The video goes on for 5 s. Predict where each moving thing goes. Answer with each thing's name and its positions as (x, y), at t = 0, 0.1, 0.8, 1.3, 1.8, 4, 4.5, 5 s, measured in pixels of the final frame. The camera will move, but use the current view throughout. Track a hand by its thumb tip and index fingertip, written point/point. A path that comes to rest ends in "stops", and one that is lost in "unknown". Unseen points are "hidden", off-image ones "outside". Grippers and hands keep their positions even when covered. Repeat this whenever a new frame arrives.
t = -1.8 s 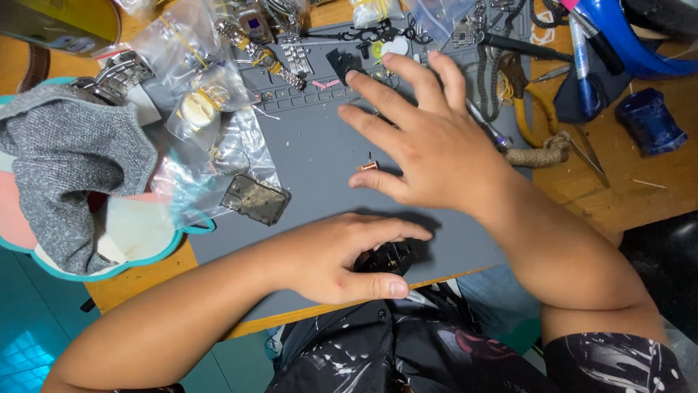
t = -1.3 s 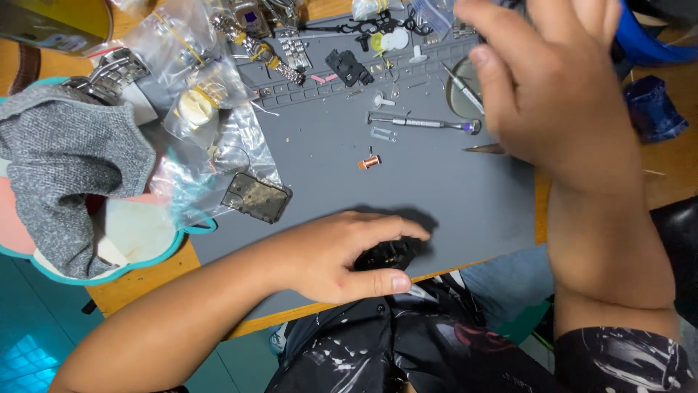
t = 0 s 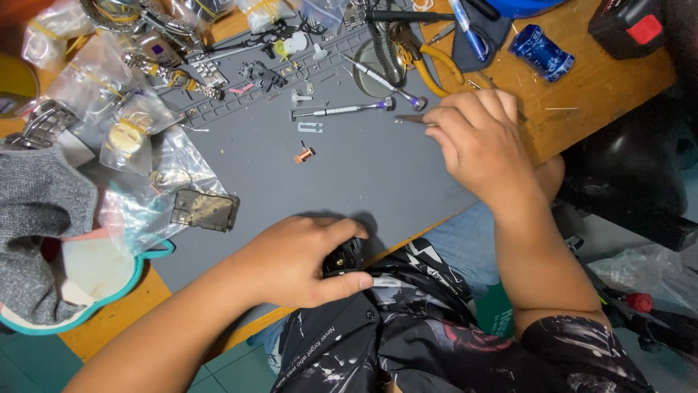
black square clock movement: (342, 259) (346, 264) (345, 252) (347, 248) (342, 250) (322, 242) (320, 242) (327, 241)
twine-wrapped knife: (420, 119) (427, 111) (498, 112) stops
metal tweezers: (496, 93) (496, 93) (496, 93) (496, 93) (498, 88) hidden hidden outside
left hand: (367, 279)/(364, 240) (368, 288)/(365, 242) (370, 275)/(368, 229) (369, 271)/(367, 228) (362, 273)/(365, 229) (340, 262)/(347, 221) (338, 260)/(346, 221) (344, 262)/(352, 222)
right hand: (426, 127)/(434, 123) (437, 122)/(442, 115) (550, 66)/(552, 45) (524, 82)/(521, 73) (502, 99)/(502, 75) unknown

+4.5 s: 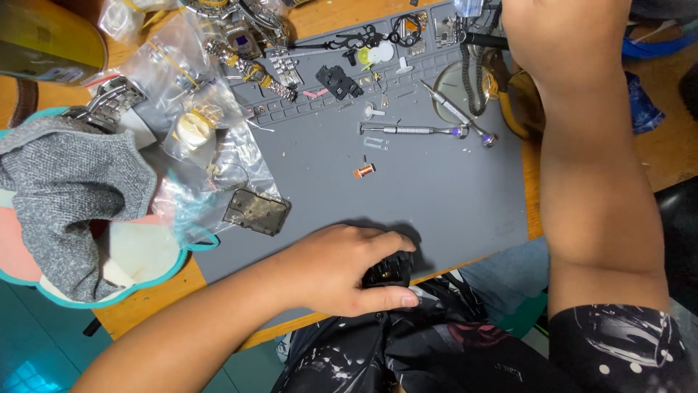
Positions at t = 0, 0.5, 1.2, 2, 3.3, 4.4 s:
black square clock movement: (387, 271) (392, 269) (393, 262) (393, 260) (384, 229) (384, 231)
metal tweezers: hidden (574, 14) (420, 46) (409, 58) (414, 47) (407, 46)
white plastic gear: (385, 50) (385, 50) (385, 50) (385, 50) (374, 61) (358, 55)
left hand: (411, 298)/(412, 250) (415, 300)/(415, 250) (414, 288)/(416, 239) (413, 287)/(417, 238) (399, 239)/(415, 211) (400, 243)/(416, 214)
right hand: outside/(593, 5) outside/(529, 8) (406, 53)/(412, 48) (396, 69)/(399, 64) (408, 60)/(413, 48) (402, 58)/(407, 49)

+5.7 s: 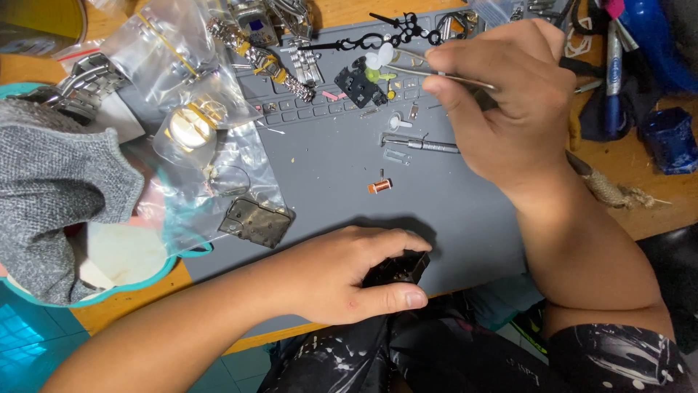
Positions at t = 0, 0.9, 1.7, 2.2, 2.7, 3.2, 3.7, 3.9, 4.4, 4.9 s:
black square clock movement: (397, 269) (396, 269) (396, 270) (396, 270) (398, 272) (403, 248) (385, 260) (372, 239) (384, 230) (385, 236)
metal tweezers: (441, 73) (442, 69) (453, 72) (451, 67) (452, 63) (484, 79) (483, 216) (485, 229) (506, 270) (452, 283)
thin brass washer: hidden hidden (403, 54) (403, 54) (406, 57) (407, 77) (435, 204) (436, 215) (436, 249) (386, 258)
left hand: (419, 298)/(430, 250) (416, 299)/(429, 249) (418, 300)/(429, 251) (418, 300)/(429, 251) (421, 303)/(430, 256) (402, 239)/(436, 225) (392, 234)/(429, 242) (363, 200)/(414, 208) (385, 205)/(420, 198) (385, 207)/(424, 203)
right hand: (432, 77)/(435, 63) (432, 78)/(436, 58) (435, 70)/(443, 61) (432, 68)/(444, 57) (435, 54)/(441, 59) (463, 70)/(473, 67) (467, 217)/(473, 212) (475, 225)/(477, 225) (492, 276)/(499, 260) (435, 286)/(446, 270)

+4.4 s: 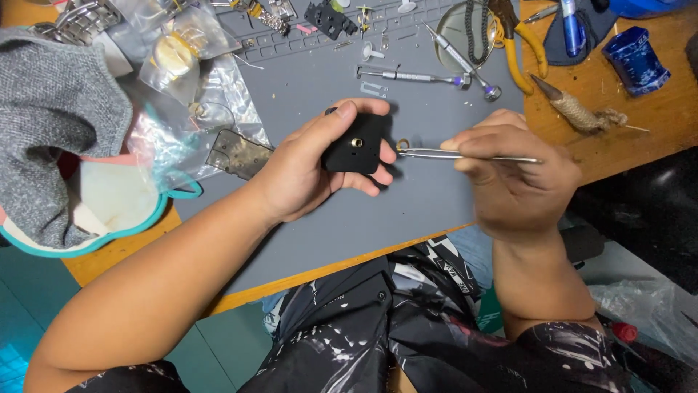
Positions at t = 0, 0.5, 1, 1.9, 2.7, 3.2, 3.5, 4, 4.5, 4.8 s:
black square clock movement: (356, 143) (357, 148) (355, 146) (358, 155) (365, 154) (342, 127) stops
metal tweezers: (469, 156) (416, 165) (422, 159) hidden outside outside (418, 124) (403, 129) stops
thin brass washer: (402, 145) (353, 149) (355, 146) (358, 157) (349, 139) (343, 128) (343, 131) hidden hidden hidden
brass hex nut: outside outside outside outside outside outside (351, 136) (346, 131) stops
left hand: (351, 108)/(388, 113) (350, 105)/(393, 119) (345, 103)/(393, 117) (357, 115)/(396, 132) (368, 126)/(400, 141) (305, 70)/(387, 102) (299, 70)/(382, 99) (306, 72)/(383, 98) stops
right hand: (456, 162)/(462, 150) (401, 168)/(410, 156) (408, 165)/(417, 153) unknown

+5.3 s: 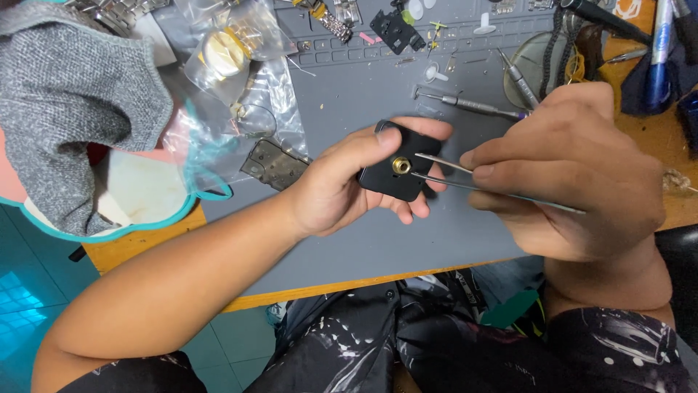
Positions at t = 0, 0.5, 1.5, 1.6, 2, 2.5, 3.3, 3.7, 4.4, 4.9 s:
metal tweezers: (496, 187) (537, 162) (542, 165) (519, 181) (483, 195) (478, 197) (473, 196) (473, 197) (475, 194) (479, 192)
left hand: (394, 135)/(447, 133) (422, 169)/(450, 136) (416, 168)/(446, 130) (409, 166)/(444, 125) (400, 142)/(440, 123) (406, 150)/(442, 124) (405, 147)/(440, 122) (407, 148)/(440, 122) (379, 118)/(442, 115) (377, 140)/(437, 100)
right hand: (465, 182)/(482, 186) (512, 168)/(531, 153) (519, 174)/(524, 149) (498, 186)/(499, 167) (468, 210)/(472, 188) (457, 203)/(464, 187) (450, 206)/(455, 187) (449, 202)/(454, 188) (452, 190)/(465, 182) (457, 200)/(470, 182)

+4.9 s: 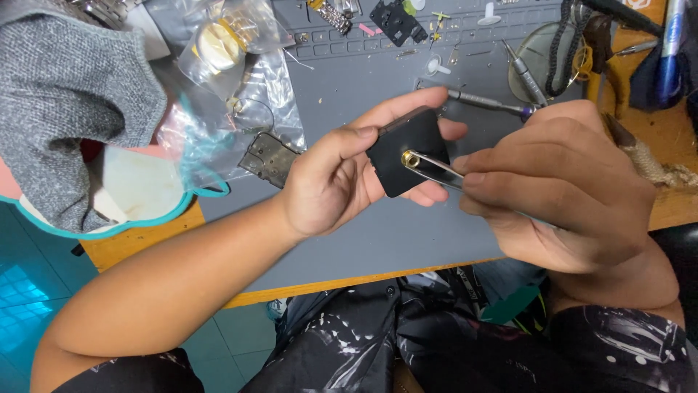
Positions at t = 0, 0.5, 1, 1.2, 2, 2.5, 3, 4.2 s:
black square clock movement: (409, 153) (409, 152) (402, 155) (401, 152) (399, 167) stops
metal tweezers: (480, 191) (479, 189) (471, 189) (472, 186) (471, 211) stops
brass hex nut: (411, 159) (410, 158) (403, 159) (402, 156) (401, 174) stops
left hand: (376, 137)/(438, 95) (372, 157)/(422, 111) (369, 124)/(401, 122) (358, 126)/(396, 122) (381, 116)/(412, 134) (387, 119)/(413, 137) stops
right hand: (458, 199)/(471, 181) (457, 196)/(469, 181) (449, 195)/(462, 180) (446, 191)/(462, 177) (452, 219)/(454, 204) (446, 214)/(447, 199) (452, 207)/(449, 200) (451, 215)/(451, 198)

